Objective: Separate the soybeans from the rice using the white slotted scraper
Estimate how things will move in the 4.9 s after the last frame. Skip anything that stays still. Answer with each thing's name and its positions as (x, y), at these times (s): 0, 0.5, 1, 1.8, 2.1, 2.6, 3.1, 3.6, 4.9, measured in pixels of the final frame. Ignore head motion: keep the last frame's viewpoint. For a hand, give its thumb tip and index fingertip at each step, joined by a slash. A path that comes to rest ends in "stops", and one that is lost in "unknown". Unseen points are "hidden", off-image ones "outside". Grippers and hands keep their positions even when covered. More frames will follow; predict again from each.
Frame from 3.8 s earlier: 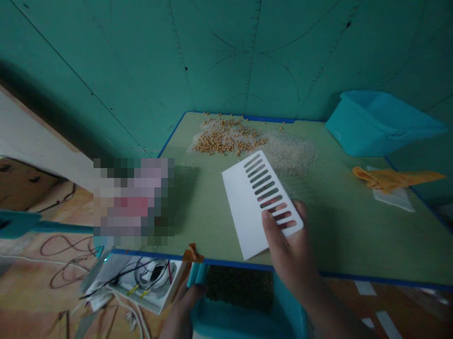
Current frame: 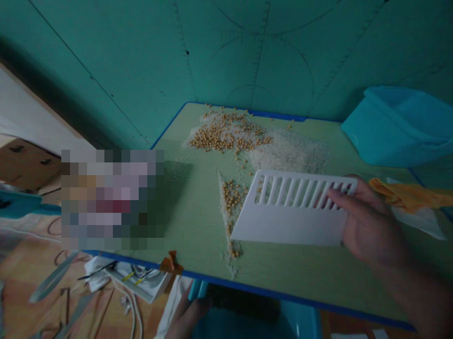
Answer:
white slotted scraper: (297, 209) (291, 221) (286, 228) (295, 226) (305, 229) (287, 232) (287, 233) (293, 215) (272, 267)
right hand: (321, 191)/(328, 192) (315, 199)/(321, 200) (311, 203)/(318, 200) (318, 201)/(325, 201) (327, 205)/(336, 199) (317, 213)/(324, 205) (316, 213)/(326, 205) (319, 199)/(329, 194) (309, 230)/(314, 236)

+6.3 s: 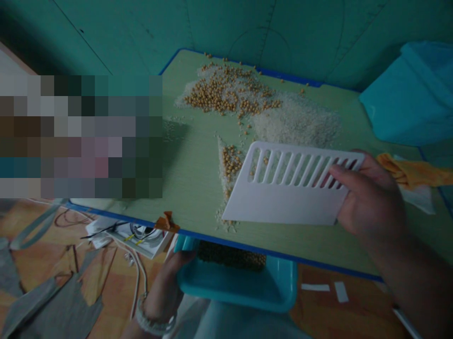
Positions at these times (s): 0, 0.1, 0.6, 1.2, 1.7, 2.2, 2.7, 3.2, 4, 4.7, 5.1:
white slotted scraper: (292, 185) (292, 183) (283, 202) (285, 194) (287, 197) (286, 200) (291, 187) (288, 198) (301, 174) (290, 193) (286, 204)
right hand: (326, 168)/(336, 164) (326, 169)/(336, 164) (315, 179)/(321, 175) (317, 175)/(328, 171) (319, 176)/(329, 177) (318, 178)/(329, 178) (324, 174)/(338, 174) (321, 181)/(333, 184) (338, 169)/(350, 168) (323, 179)/(334, 181) (323, 185)/(333, 183)

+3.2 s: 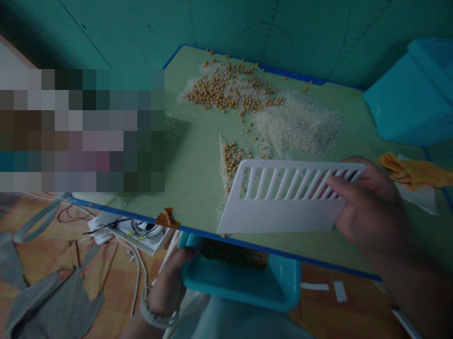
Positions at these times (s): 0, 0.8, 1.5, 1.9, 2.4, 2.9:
white slotted scraper: (289, 197) (302, 173) (291, 192) (287, 202) (301, 177) (314, 159)
right hand: (323, 179)/(335, 183) (340, 168)/(353, 167) (326, 177)/(336, 180) (325, 184)/(335, 182) (340, 171)/(354, 167) (348, 161)/(363, 160)

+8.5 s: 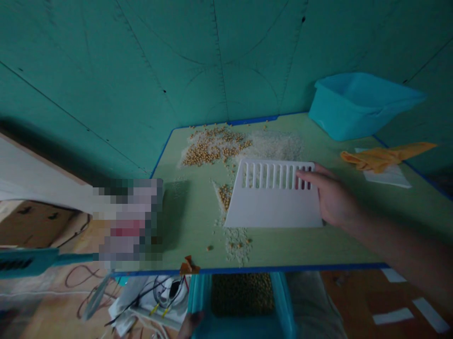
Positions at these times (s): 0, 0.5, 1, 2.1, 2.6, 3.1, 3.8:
white slotted scraper: (275, 194) (264, 182) (267, 201) (266, 215) (265, 221) (266, 214) (262, 223)
teal plastic bin with beans: hidden hidden (260, 325) (259, 322) (259, 319) (262, 317) (267, 313)
right hand: (295, 174)/(300, 173) (292, 161)/(294, 158) (282, 180)/(286, 180) (278, 193)/(281, 194) (276, 197)/(279, 196) (280, 192)/(286, 194) (277, 198)/(281, 196)

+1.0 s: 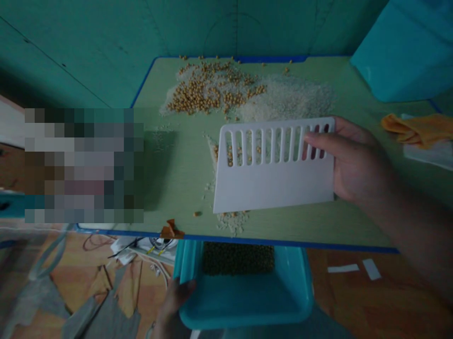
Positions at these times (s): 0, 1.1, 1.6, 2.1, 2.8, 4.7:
white slotted scraper: (275, 165) (270, 181) (268, 189) (271, 180) (264, 191) (373, 161)
teal plastic bin with beans: (243, 284) (242, 280) (243, 279) (246, 278) (252, 276) (251, 268)
right hand: (305, 136)/(311, 137) (296, 154)/(300, 156) (290, 160)/(295, 158) (299, 153)/(308, 156) (294, 161)/(299, 158) (445, 131)/(440, 125)

